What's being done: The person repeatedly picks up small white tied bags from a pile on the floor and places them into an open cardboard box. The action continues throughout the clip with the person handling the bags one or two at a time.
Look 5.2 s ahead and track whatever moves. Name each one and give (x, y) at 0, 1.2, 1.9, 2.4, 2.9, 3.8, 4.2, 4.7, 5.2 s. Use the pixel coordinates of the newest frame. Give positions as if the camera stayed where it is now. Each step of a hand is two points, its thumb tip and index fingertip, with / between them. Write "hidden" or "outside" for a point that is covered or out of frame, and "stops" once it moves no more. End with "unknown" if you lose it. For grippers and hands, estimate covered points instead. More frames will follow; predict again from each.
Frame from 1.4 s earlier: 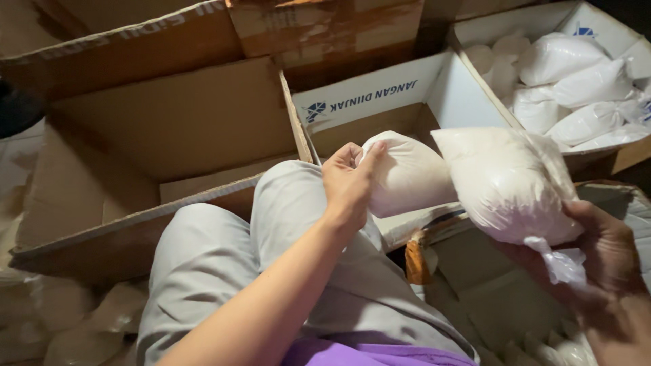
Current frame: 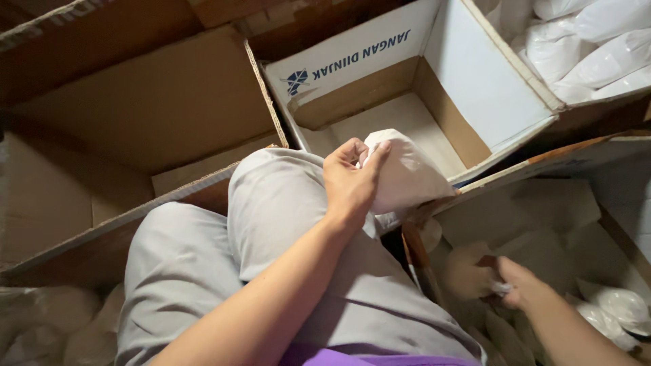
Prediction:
white tied plastic bag: (468, 270) (439, 250) (441, 257) (443, 262) stops
white tied plastic bag: (405, 173) (429, 179) (508, 218) (563, 217) (531, 237) (465, 222) (459, 223) (471, 216) (467, 225)
left hand: (385, 144)/(365, 170) (402, 151)/(382, 175) (519, 237)/(489, 241) (483, 213)/(460, 206) (461, 197)/(438, 190) stops
right hand: (484, 263)/(479, 268) (455, 258)/(447, 261) (517, 235)/(497, 231) (587, 231)/(559, 214) (538, 234)/(525, 230) (473, 239)/(467, 210) (461, 233)/(456, 209) (486, 217)/(490, 216) (493, 257)/(493, 258)

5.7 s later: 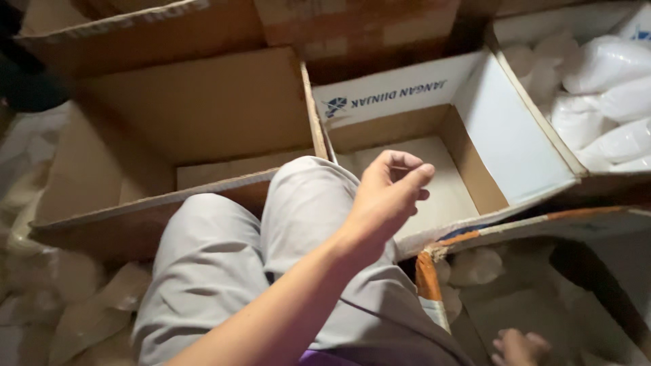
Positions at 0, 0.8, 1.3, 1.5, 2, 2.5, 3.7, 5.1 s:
left hand: (429, 169)/(418, 168) (369, 198)/(372, 198) (389, 211)/(390, 209) (391, 219)/(392, 212) (388, 219)/(391, 213) (387, 219)/(389, 213) (381, 220)/(384, 213) (380, 219)/(383, 213)
right hand: (507, 333)/(511, 334) (488, 193)/(531, 170) (459, 205)/(464, 192) (446, 202)/(445, 205) (453, 212)/(469, 249) (446, 216)/(469, 243) (437, 220)/(456, 237) (431, 220)/(445, 243)

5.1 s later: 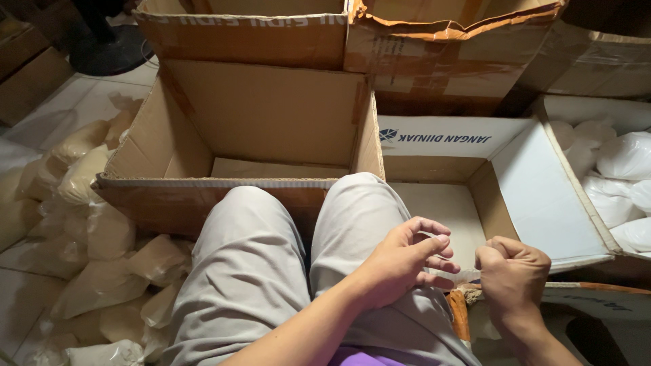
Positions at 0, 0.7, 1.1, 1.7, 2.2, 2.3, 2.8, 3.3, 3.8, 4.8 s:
white tied plastic bag: (105, 355) (105, 355) (105, 355) (105, 355) (105, 355) (105, 355) (105, 355) (105, 355) (92, 361) (48, 307)
left hand: (445, 240)/(444, 236) (401, 214)/(406, 211) (278, 189)/(284, 188) (159, 216)/(167, 215) (148, 275)/(152, 275) (150, 287)/(154, 287) (180, 330)/(177, 338) (161, 342)/(176, 344) (143, 344)/(168, 338) (137, 290)/(154, 287)
right hand: (485, 254)/(499, 275) (465, 220)/(479, 259) (411, 203)/(423, 238) (304, 179)/(317, 208) (195, 186)/(214, 210) (174, 200)/(193, 222) (159, 247)/(181, 261) (147, 240)/(168, 256) (139, 244)/(162, 258) (136, 253)/(155, 258)

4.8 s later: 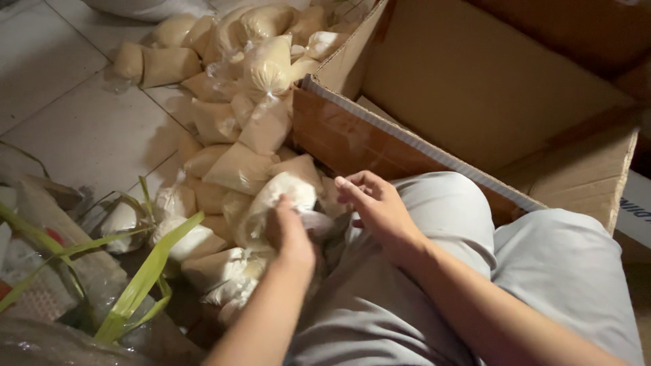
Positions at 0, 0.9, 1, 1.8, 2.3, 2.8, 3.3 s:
white tied plastic bag: (280, 203) (428, 151) (437, 147) (503, 132) (575, 154) outside outside
small white tied plastic bag: hidden hidden hidden (307, 193) (309, 147) (390, 113) (529, 159)
left hand: (282, 195)/(294, 200) (308, 171)/(292, 178) (313, 172)/(299, 179) (315, 171)/(320, 182) (311, 139)/(317, 150) (393, 109)/(402, 119) (541, 155)/(533, 164)
right hand: (339, 180)/(342, 191) (383, 177)/(367, 168) (382, 175)/(368, 165) (386, 176)/(373, 161) (416, 177)/(396, 162) (527, 216)/(498, 178) outside/(629, 230)

